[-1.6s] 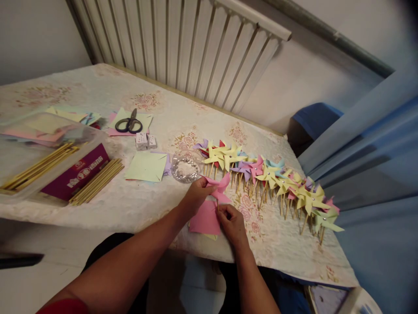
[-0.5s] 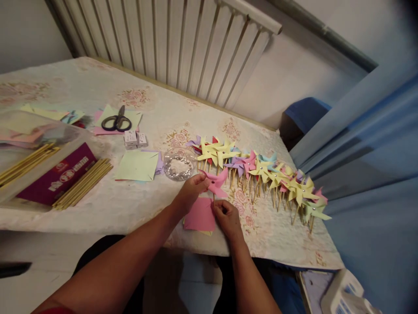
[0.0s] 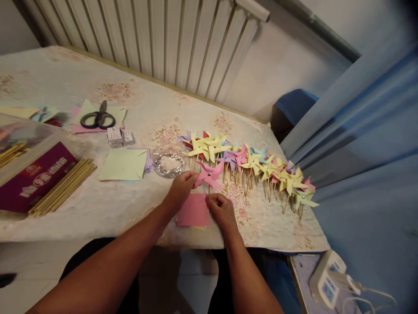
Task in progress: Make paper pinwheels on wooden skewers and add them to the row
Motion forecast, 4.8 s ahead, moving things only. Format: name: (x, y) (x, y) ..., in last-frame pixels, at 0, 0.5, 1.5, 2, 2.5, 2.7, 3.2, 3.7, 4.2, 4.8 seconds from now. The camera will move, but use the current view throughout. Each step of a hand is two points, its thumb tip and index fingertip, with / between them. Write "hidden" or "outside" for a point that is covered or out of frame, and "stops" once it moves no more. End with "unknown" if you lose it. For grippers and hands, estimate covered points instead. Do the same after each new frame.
left hand: (199, 176)/(199, 183) (203, 178)/(201, 185) (205, 183)/(203, 186) (204, 184)/(205, 183) (207, 184)/(206, 189) (209, 183)/(207, 189) (210, 185)/(208, 191) (204, 180)/(199, 179) (198, 174)/(196, 177) (199, 178)/(197, 182)

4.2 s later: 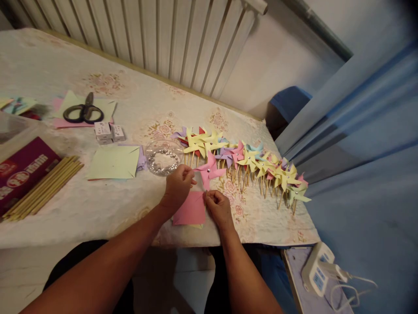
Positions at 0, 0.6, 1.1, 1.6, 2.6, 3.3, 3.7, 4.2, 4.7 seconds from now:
left hand: (194, 172)/(192, 174) (195, 176)/(193, 180) (194, 176)/(192, 175) (192, 175)/(191, 178) (195, 172)/(193, 180) (199, 175)/(196, 183) (201, 176)/(198, 183) (203, 178)/(200, 184) (205, 180)/(203, 186)

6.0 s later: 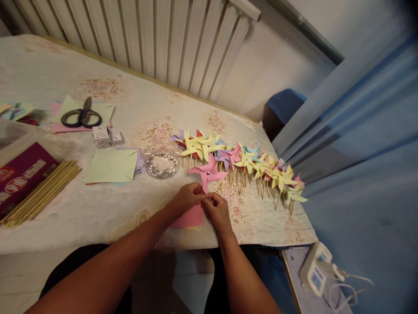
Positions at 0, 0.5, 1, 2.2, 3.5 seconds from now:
pink paper pinwheel on a skewer: (208, 174) (203, 170) (205, 169) (223, 168) (222, 165)
left hand: (205, 197)/(202, 196) (204, 194)/(201, 193) (204, 195)/(201, 194) (181, 186)/(181, 189) (204, 216)/(206, 198)
right hand: (203, 200)/(203, 201) (202, 200)/(202, 202) (201, 201)/(201, 202) (213, 197)/(211, 198) (212, 195)/(210, 195)

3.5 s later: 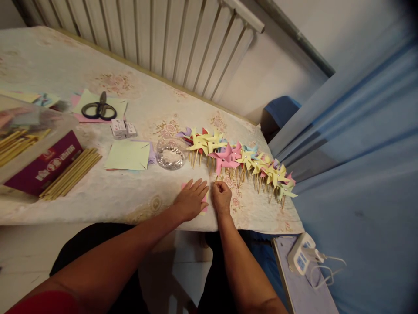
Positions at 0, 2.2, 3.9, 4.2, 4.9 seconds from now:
pink paper pinwheel on a skewer: (225, 160) hidden (226, 159) (227, 159) (223, 168)
pink-topped stack of paper squares: (195, 197) (196, 197) (174, 194) stops
left hand: (207, 203)/(209, 189) (190, 188)/(194, 184) (184, 193)/(186, 182) (185, 193)/(187, 180) (188, 196)/(188, 180)

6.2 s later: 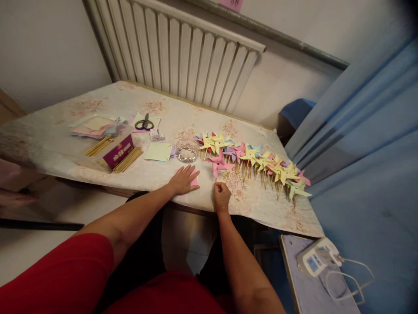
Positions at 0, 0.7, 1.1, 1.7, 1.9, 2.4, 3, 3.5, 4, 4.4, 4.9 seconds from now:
left hand: (199, 187)/(199, 172) (194, 174)/(198, 169) (198, 181)/(198, 171) (199, 184)/(200, 173) (200, 186)/(200, 174) (191, 180)/(189, 170) (191, 180)/(189, 170) (196, 177)/(195, 172) (216, 179)/(217, 179) (216, 178)/(214, 179) (215, 177)/(213, 179)

